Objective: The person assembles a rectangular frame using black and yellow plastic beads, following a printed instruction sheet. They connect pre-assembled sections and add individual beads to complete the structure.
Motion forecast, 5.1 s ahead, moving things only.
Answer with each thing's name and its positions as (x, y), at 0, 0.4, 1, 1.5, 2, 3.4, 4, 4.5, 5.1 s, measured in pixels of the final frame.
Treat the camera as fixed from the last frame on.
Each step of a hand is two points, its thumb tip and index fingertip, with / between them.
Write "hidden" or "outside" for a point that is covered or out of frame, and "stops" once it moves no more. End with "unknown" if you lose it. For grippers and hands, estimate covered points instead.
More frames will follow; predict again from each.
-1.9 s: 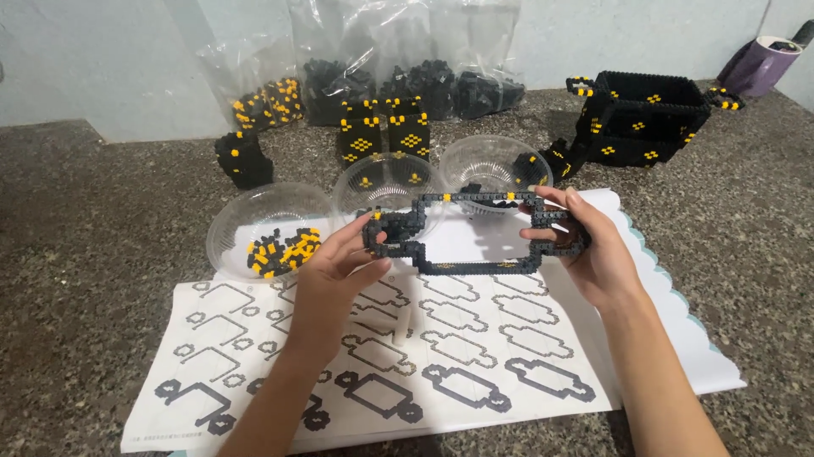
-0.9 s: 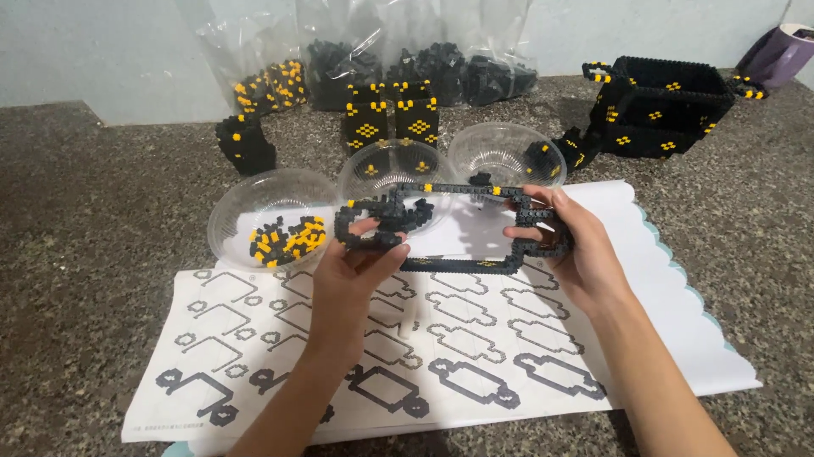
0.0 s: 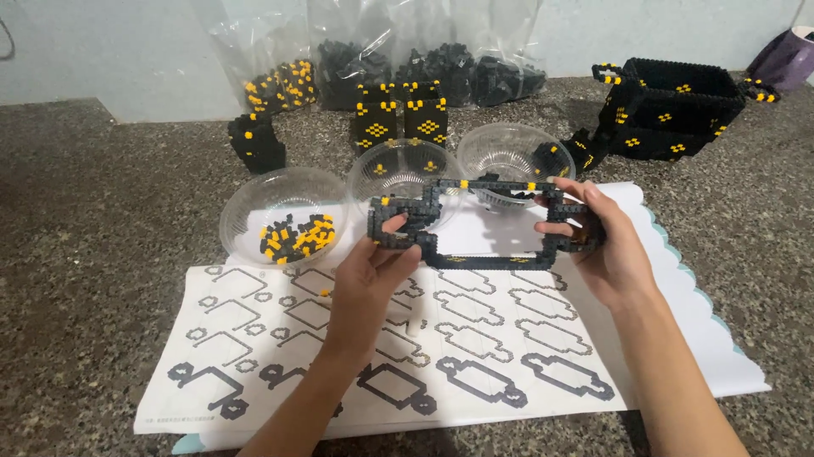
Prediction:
black and yellow bead frame: (488, 225) (494, 224) (497, 224) (498, 223) (497, 225) (471, 225) (465, 226) (487, 218) (476, 222)
left hand: (421, 248)/(407, 223) (410, 251)/(410, 238) (403, 240)/(414, 234) (404, 244)/(418, 239) (408, 248)/(420, 229) (412, 240)/(404, 228) (400, 235)/(398, 225) (446, 342)/(442, 313) (369, 227)/(374, 200)
right hand: (590, 187)/(558, 182) (600, 185)/(565, 179) (603, 183)/(568, 177) (599, 183)/(567, 179) (598, 182)/(565, 180) (560, 232)/(556, 178) (586, 216)/(530, 190) (605, 202)/(561, 171) (592, 202)/(547, 180)

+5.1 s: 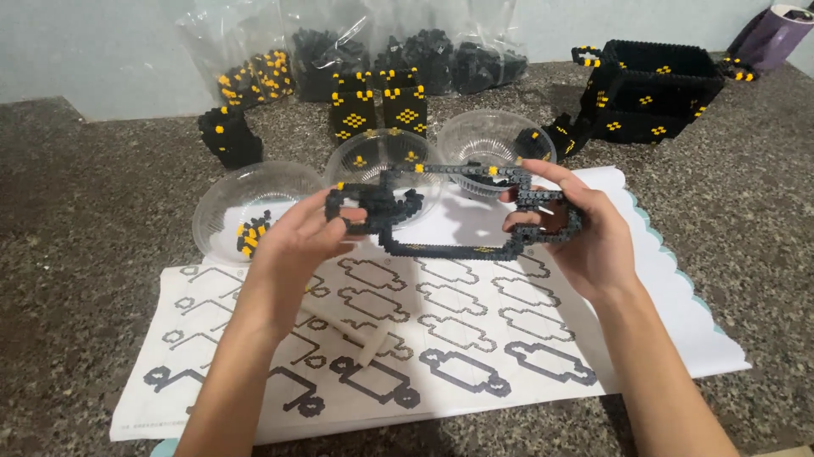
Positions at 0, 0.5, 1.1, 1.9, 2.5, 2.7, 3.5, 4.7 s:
black and yellow bead frame: (453, 212) (452, 218) (451, 221) (458, 222) (469, 253) (479, 276) (462, 292) (446, 308)
left hand: (341, 220)/(348, 192) (346, 223)/(358, 213) (345, 225)/(358, 214) (350, 227)/(360, 221) (372, 262)/(379, 249) (386, 277)/(383, 266) (375, 292)/(363, 278) (385, 195)/(395, 193)
right hand: (568, 187)/(524, 166) (563, 192)/(524, 174) (553, 194)/(522, 183) (539, 211)/(529, 184) (546, 232)/(531, 219) (554, 257)/(536, 247) (537, 293)/(525, 269) (508, 294)/(491, 281)

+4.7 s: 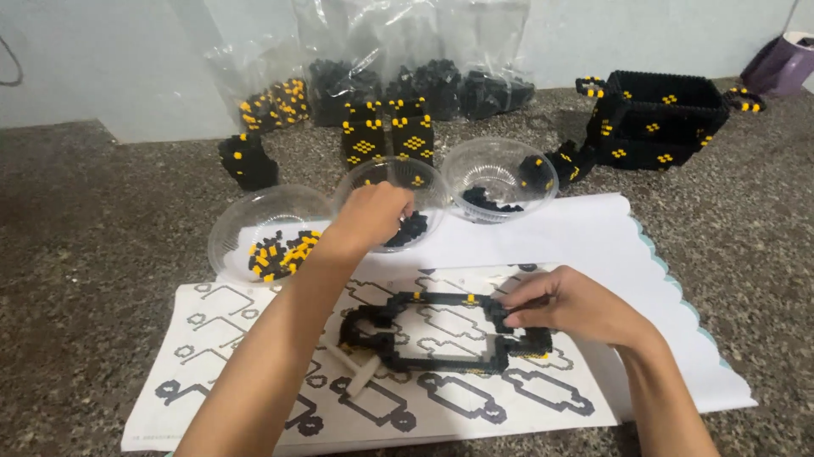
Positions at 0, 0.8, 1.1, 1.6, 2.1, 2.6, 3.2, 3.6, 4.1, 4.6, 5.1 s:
small black bead: hidden hidden (468, 289) (469, 287) (473, 288) (487, 290) stops
left hand: (391, 219)/(401, 217) (459, 269)/(466, 266) (468, 297)/(474, 286) (465, 294)/(471, 277) (465, 294)/(474, 276) (483, 299)/(486, 289) (477, 296)/(484, 294) (472, 292)/(487, 279) (473, 292)/(481, 287) stops
right hand: (506, 322)/(490, 307) (487, 328)/(480, 293) (488, 336)/(478, 293) (489, 325)/(464, 260) (482, 332)/(466, 285) (483, 331)/(475, 288) (486, 327)/(472, 278) stops

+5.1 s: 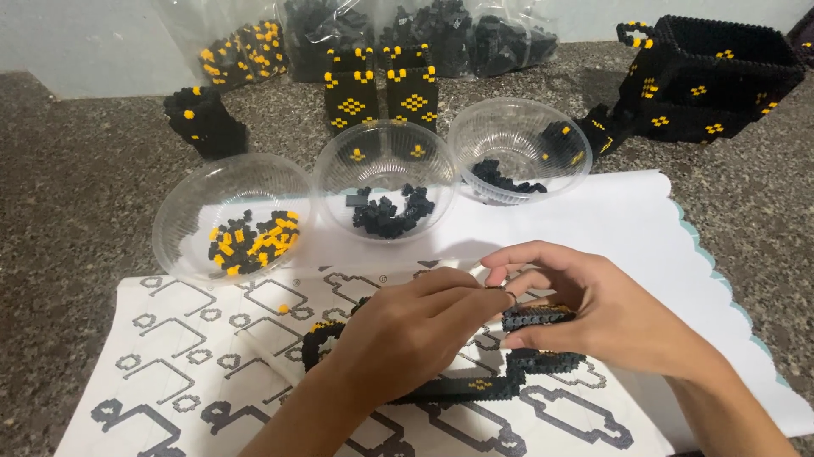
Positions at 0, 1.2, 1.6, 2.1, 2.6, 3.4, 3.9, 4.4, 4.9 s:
left hand: (488, 301)/(505, 300) (500, 301)/(497, 305) (490, 309)/(506, 303) (493, 312)/(500, 307) (490, 309)/(500, 306) (496, 303)/(494, 308) (498, 307)/(488, 315) (486, 303)/(485, 308) (484, 302)/(478, 311)
right hand: (505, 341)/(487, 281) (506, 345)/(484, 273) (510, 344)/(481, 267) (509, 345)/(480, 270) (510, 343)/(482, 267) (508, 342)/(481, 265) (505, 343)/(479, 268) stops

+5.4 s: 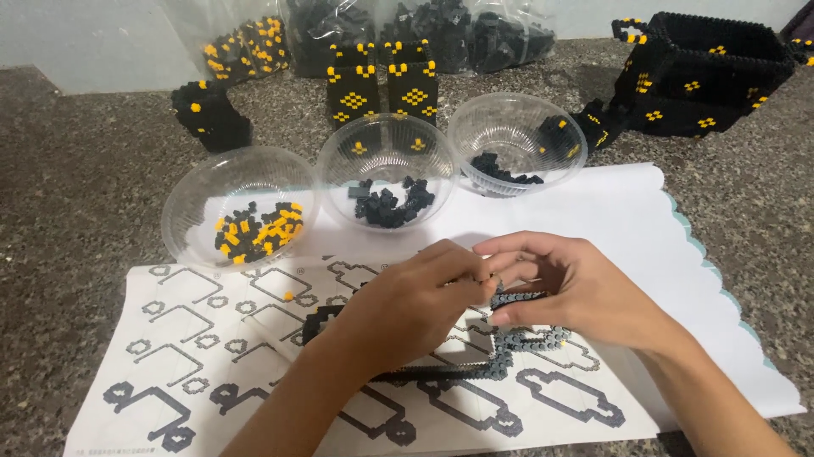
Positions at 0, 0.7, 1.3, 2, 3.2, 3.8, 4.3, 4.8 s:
black and yellow bead frame: (435, 330) (437, 318) (447, 320) stops
small white plastic mallet: (273, 340) (273, 340) (378, 295) (477, 271) (474, 266) (472, 275) (477, 280) (389, 217)
left hand: (460, 290)/(476, 297) (316, 322)/(333, 301) (348, 297)/(340, 325) (444, 295)/(472, 266) (441, 298)/(464, 256) (424, 316)/(466, 277) (420, 319)/(469, 278) (357, 251)/(367, 226)
right hand: (497, 325)/(473, 260) (491, 316)/(475, 252) (506, 318)/(479, 253) (503, 314)/(476, 241) (499, 313)/(506, 275) (505, 315)/(478, 245) (505, 315)/(479, 245) (515, 300)/(479, 238)

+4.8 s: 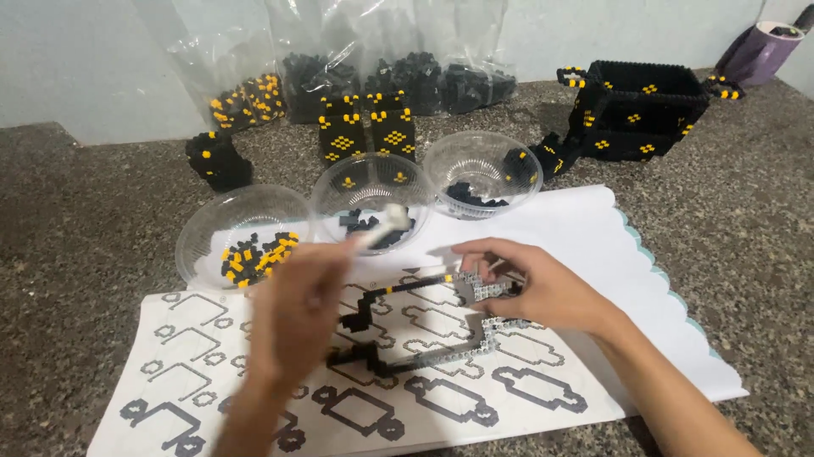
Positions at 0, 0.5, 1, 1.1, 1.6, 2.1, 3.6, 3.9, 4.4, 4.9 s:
black and yellow bead frame: (426, 322) (427, 314) (426, 288) (428, 280) (426, 255) (423, 268) (427, 277) (436, 279) (440, 262) (434, 254)
small white plastic mallet: (371, 235) (294, 302) (334, 340) stops
left hand: (347, 264)/(355, 244) (281, 304)/(289, 311) (284, 253)/(320, 253) (293, 257)/(337, 244) (323, 252)/(334, 231) (351, 265)/(343, 247) (333, 258)/(344, 234) (311, 245)/(357, 239) (324, 250)/(349, 231) (319, 247)/(347, 232)
right hand: (485, 305)/(452, 253) (497, 295)/(474, 230) (493, 281)/(483, 213) (492, 277)/(488, 207) (494, 248)/(501, 197) (494, 252)/(486, 222) (500, 232)/(478, 239) (504, 239)/(487, 248) (548, 202)/(504, 214) (536, 217)/(494, 206)

